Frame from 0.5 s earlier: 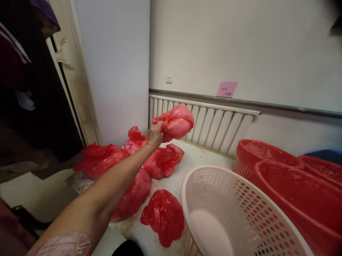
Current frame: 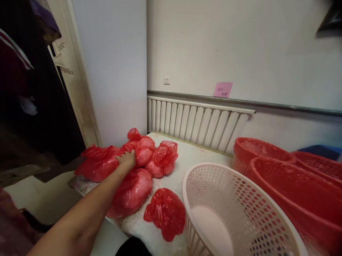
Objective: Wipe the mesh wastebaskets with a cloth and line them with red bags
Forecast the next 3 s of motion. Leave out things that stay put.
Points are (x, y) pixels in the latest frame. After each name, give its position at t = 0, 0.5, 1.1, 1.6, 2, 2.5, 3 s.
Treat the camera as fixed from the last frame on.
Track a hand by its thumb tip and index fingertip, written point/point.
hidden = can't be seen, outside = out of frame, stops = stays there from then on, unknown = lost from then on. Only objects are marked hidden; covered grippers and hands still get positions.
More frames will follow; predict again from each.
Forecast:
empty red plastic bag: (166, 212) (167, 215) (149, 244) outside outside outside hidden
left hand: (140, 154)/(138, 150) (171, 222)/(168, 202) (147, 248)/(147, 247) outside outside outside outside

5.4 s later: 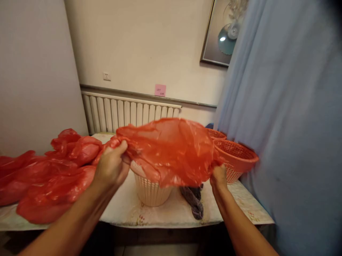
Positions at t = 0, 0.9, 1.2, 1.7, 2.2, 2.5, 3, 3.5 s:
white mesh wastebasket: (154, 183) (154, 183) (154, 183) (154, 183) (154, 183) (154, 183) (154, 183) (148, 178)
empty red plastic bag: (168, 151) (151, 150) (153, 155) (154, 151) (155, 158) (154, 161) (155, 157) (150, 164)
left hand: (131, 141)/(130, 139) (143, 144)/(140, 145) (149, 152)/(147, 151) unknown
right hand: (211, 157)/(209, 155) (169, 160)/(169, 160) (173, 156)/(170, 154) (179, 152)/(177, 150) (187, 163)/(185, 162) (189, 164)/(186, 161) (183, 157)/(183, 156) (181, 162)/(181, 159)

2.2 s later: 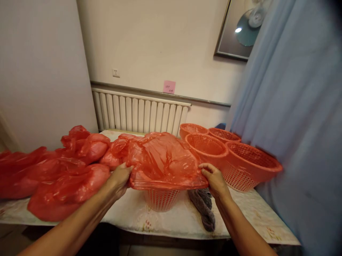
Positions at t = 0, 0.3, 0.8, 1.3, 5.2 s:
empty red plastic bag: (165, 161) (163, 164) (164, 159) (159, 168) (158, 176)
left hand: (138, 167)/(135, 167) (137, 167)/(137, 164) (141, 155)/(140, 156) (131, 165)/(130, 163) (127, 176)/(130, 176)
right hand: (200, 170)/(198, 167) (202, 169)/(198, 166) (195, 161)/(195, 160) (194, 167)/(193, 163) (194, 182)/(194, 180)

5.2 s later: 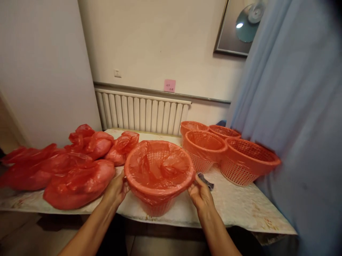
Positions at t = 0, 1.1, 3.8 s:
white mesh wastebasket: (159, 179) (157, 180) (183, 208)
empty red plastic bag: (159, 169) (158, 170) (184, 201)
left hand: (130, 168)/(133, 169) (123, 169)/(118, 163) (155, 189)/(158, 166)
right hand: (193, 174)/(193, 172) (172, 197)/(168, 189) unknown

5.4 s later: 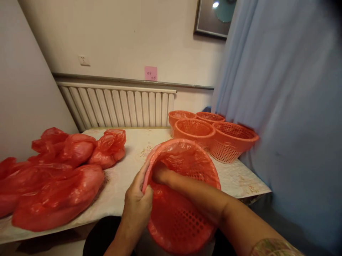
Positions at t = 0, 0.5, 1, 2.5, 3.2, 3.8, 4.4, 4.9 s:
white mesh wastebasket: (182, 196) (162, 174) (153, 167) (155, 162) (153, 161) (153, 159) (154, 159) (190, 146)
grey cloth: hidden (201, 170) (201, 170) (201, 170) (201, 170) (189, 169) (196, 167) (196, 167)
empty red plastic bag: (182, 189) (162, 168) (152, 159) (154, 153) (152, 155) (153, 153) (153, 153) (192, 139)
left hand: (150, 183)/(149, 159) (132, 166)/(129, 146) unknown

